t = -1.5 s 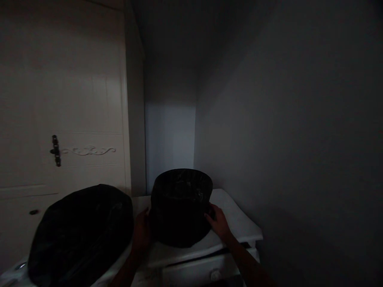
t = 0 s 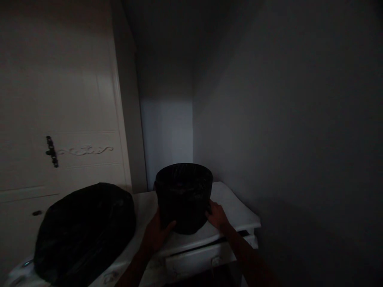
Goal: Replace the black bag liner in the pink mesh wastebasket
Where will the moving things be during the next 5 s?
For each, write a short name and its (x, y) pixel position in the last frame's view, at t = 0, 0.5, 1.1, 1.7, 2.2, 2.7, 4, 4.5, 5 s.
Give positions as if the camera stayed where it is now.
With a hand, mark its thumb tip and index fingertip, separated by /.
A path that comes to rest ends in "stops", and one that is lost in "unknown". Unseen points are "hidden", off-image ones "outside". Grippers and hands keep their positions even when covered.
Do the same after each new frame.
left hand: (173, 219)/(164, 202) (173, 218)/(168, 212) stops

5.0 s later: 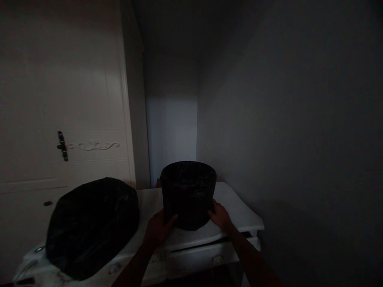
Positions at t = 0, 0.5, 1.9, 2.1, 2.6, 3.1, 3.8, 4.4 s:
black plastic bag: (189, 195) (188, 195) (189, 195) (189, 194) (188, 195) (189, 195) (188, 190) (186, 181)
left hand: (175, 214)/(171, 209) (175, 214)/(171, 209) (175, 214)/(171, 208) (175, 214)/(172, 208) (175, 214)/(171, 208) (174, 215)/(168, 203) (170, 207)/(164, 191) (171, 184)/(176, 180)
right hand: (209, 211)/(208, 199) (209, 210)/(208, 199) (209, 210)/(208, 198) (209, 210)/(207, 198) (209, 210)/(208, 198) (210, 208)/(209, 197) (213, 194)/(220, 179) (207, 196)/(211, 178)

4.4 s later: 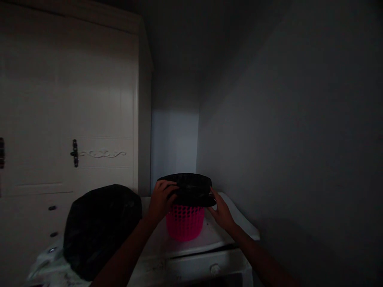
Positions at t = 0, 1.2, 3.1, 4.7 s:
black plastic bag: (187, 190) (187, 184) (187, 180) (176, 182)
left hand: (174, 192)/(179, 188) (174, 176)/(171, 170) (181, 169)/(177, 161) (158, 163)/(157, 164)
right hand: (206, 205)/(210, 187) (206, 177)/(207, 181) (176, 162)/(172, 163) (192, 161)/(190, 162)

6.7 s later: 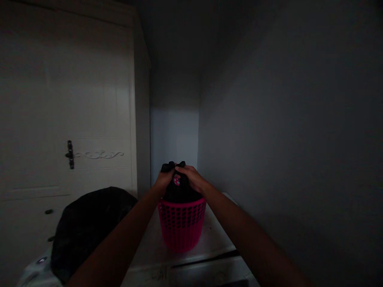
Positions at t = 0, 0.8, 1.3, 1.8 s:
black plastic bag: (181, 188) (180, 189) (181, 191) (173, 191)
right hand: (176, 169)/(177, 173) (178, 179)/(177, 172) (197, 185)/(200, 185) (177, 196)/(179, 186)

